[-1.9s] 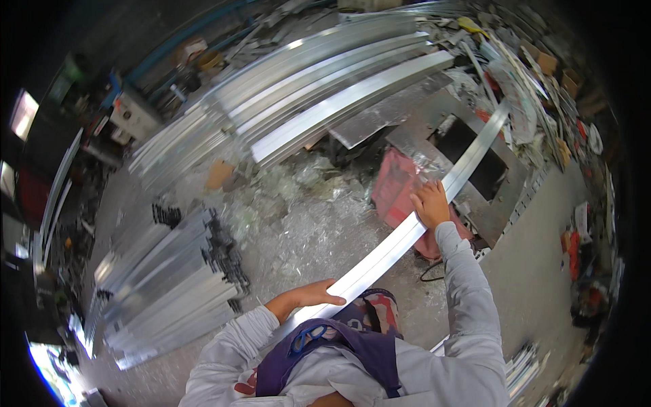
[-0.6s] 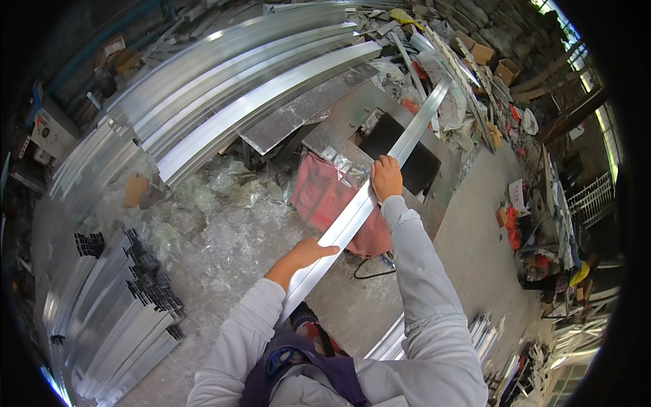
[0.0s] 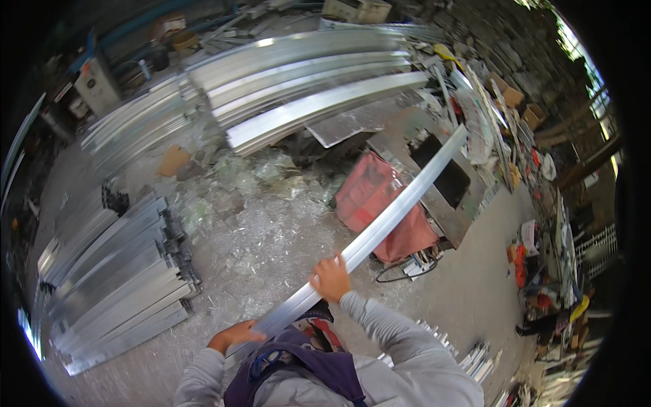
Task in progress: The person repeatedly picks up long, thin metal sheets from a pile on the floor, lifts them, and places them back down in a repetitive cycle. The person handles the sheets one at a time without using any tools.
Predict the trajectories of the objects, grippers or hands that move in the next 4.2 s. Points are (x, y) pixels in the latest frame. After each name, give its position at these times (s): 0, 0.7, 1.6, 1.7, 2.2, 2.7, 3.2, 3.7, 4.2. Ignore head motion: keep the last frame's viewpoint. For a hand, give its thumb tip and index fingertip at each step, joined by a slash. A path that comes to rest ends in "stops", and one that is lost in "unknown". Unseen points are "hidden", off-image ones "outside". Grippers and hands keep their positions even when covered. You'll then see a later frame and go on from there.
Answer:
long silver aluminium profile: (358, 249) (361, 245) (328, 265) (318, 274) (337, 261) (394, 203) (352, 235) (325, 256) (382, 209)
left hand: (263, 338)/(259, 328) (308, 304)/(296, 288) (275, 316)/(268, 302) (248, 341)/(242, 329) (221, 332)/(223, 337) (381, 226)/(367, 223) (266, 315)/(260, 306) (209, 351)/(206, 346) (352, 240)/(330, 237)
right hand: (309, 279)/(314, 272) (359, 245)/(353, 240) (329, 263)/(324, 259) (301, 293)/(293, 288) (286, 300)/(279, 293) (412, 185)/(409, 173) (326, 258)/(320, 252) (262, 311)/(261, 309) (399, 186)/(399, 184)

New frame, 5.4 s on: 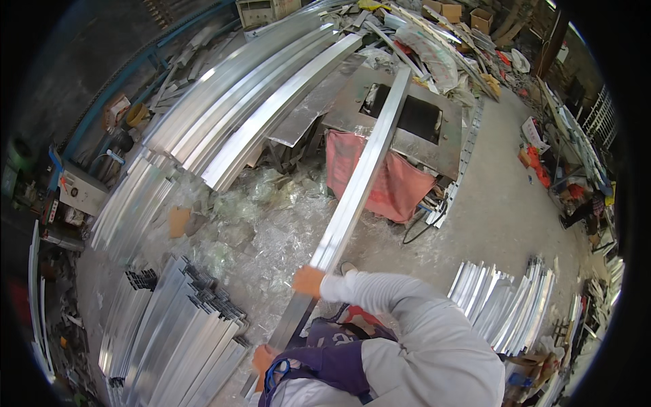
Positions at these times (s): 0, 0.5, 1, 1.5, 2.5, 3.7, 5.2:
long silver aluminium profile: (337, 234) (367, 184) (356, 222) (343, 251) (370, 190) (374, 167) (365, 180)
left hand: (277, 353)/(268, 346) (346, 244)/(333, 238) (285, 314)/(294, 320) (256, 367)/(264, 377) (340, 247)/(327, 249) (366, 215)/(354, 218) (334, 244)/(318, 243)
right hand: (306, 289)/(302, 287) (374, 159)/(368, 155) (333, 254)/(328, 253) (293, 329)/(290, 326) (370, 174)/(367, 169) (384, 160)/(376, 149) (352, 247)/(351, 225)

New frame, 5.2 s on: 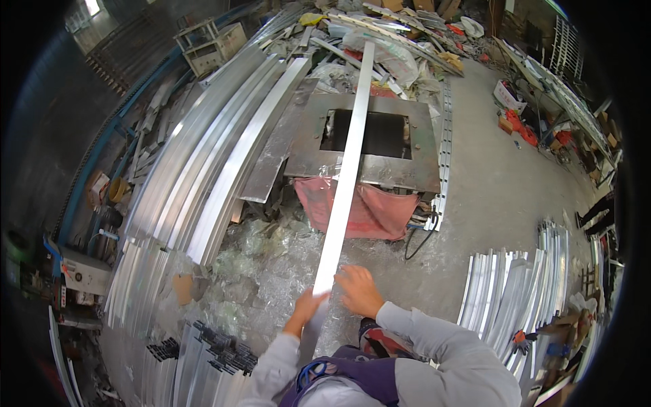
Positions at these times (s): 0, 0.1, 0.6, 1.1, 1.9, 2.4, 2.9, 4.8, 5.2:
long silver aluminium profile: (339, 219) (336, 200) (335, 208) (340, 271) (349, 217) (343, 227) (332, 277) (349, 255) (348, 184)
left hand: (325, 294)/(311, 293) (331, 253)/(316, 258) (327, 279)/(316, 278) outside/(299, 406) (329, 295)/(324, 296) (334, 318)/(327, 306) (311, 399)/(308, 391) (324, 388)/(319, 380) (349, 227)/(342, 218)
right hand: (340, 297)/(332, 279) (351, 291)/(347, 271) (342, 248)/(356, 236) (315, 337)/(318, 327) (347, 245)/(351, 241) (341, 253)/(344, 252) (319, 358)/(318, 349) (318, 324)/(309, 306) (355, 217)/(355, 196)

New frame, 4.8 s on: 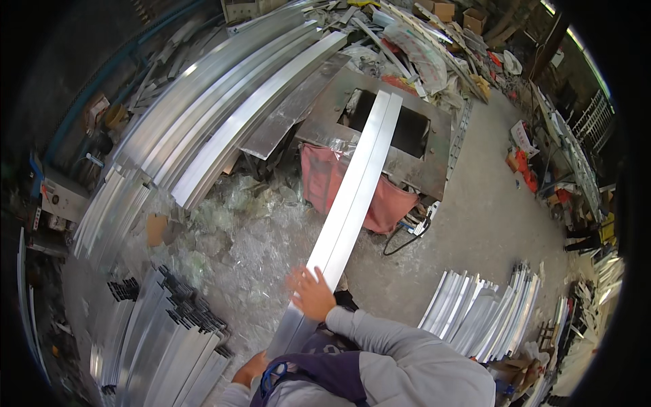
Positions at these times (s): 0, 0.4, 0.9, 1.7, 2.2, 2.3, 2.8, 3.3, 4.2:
long silver aluminium profile: (339, 236) (359, 166) (357, 160) (330, 248) (357, 192) (361, 182) (345, 219) (315, 272) (311, 291)
left hand: (280, 363)/(275, 355) (348, 209)/(343, 197) (352, 187)/(346, 179) (268, 373)/(257, 357) (331, 283)/(314, 253) (343, 260)/(325, 232) (310, 317)/(300, 281) (285, 329)/(273, 307) (266, 362)/(265, 343)
right hand: (292, 298)/(288, 276) (359, 200)/(364, 180) (358, 212)/(363, 206) (299, 323)/(292, 320) (347, 212)/(348, 207) (358, 190)/(360, 187) (379, 185)/(355, 179) (376, 207)/(351, 191) (329, 294)/(315, 268)

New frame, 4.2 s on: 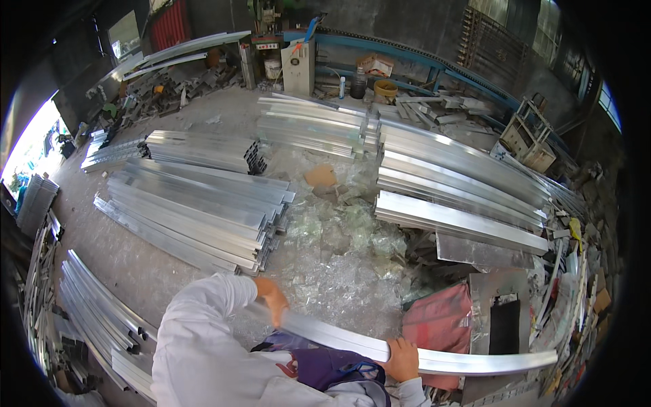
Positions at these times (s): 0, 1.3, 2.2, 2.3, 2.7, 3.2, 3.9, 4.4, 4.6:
long silver aluminium profile: (366, 348) (387, 350) (447, 340) (438, 341) (388, 340) (408, 343) (440, 333) (383, 345) (382, 345)
left hand: (278, 329)/(289, 321) (248, 314)/(234, 322) (409, 347)/(398, 335) (390, 346)/(379, 333) (256, 307)/(244, 316) (309, 322)/(296, 330) (387, 340)/(377, 331) (240, 331)/(240, 322) (235, 330)/(233, 317)
right hand: (371, 362)/(389, 344) (328, 342)/(329, 340) (485, 330)/(486, 327) (468, 333)/(469, 330) (334, 336)/(336, 332) (381, 344)/(381, 333) (449, 331)/(450, 324) (309, 336)/(311, 333) (299, 341)/(303, 331)

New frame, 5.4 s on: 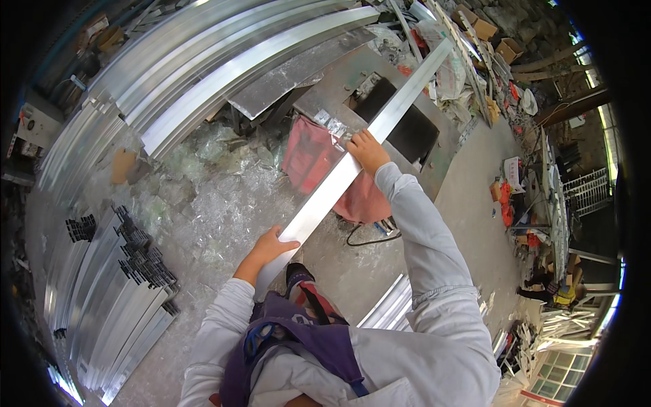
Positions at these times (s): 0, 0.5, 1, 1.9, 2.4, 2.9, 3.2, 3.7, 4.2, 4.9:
long silver aluminium profile: (331, 191) (291, 239) (269, 264) (299, 236) (296, 257) (334, 192) (350, 169) (308, 227) (321, 214) (367, 147)
left hand: (297, 246)/(279, 230) (197, 330)/(204, 336) (223, 311)/(219, 307) (262, 283)/(255, 277) (196, 354)/(199, 365) (294, 245)/(284, 244) (332, 207)/(311, 201) (246, 315)/(237, 301) (257, 302)/(246, 289) (355, 166)/(331, 159)
right hand: (355, 151)/(352, 148) (245, 294)/(243, 291) (282, 248)/(273, 243) (320, 201)/(319, 197) (236, 328)/(233, 324) (336, 198)/(323, 185) (358, 149)/(354, 143) (273, 268)/(263, 260) (307, 267)/(313, 253) (338, 221)/(344, 213)

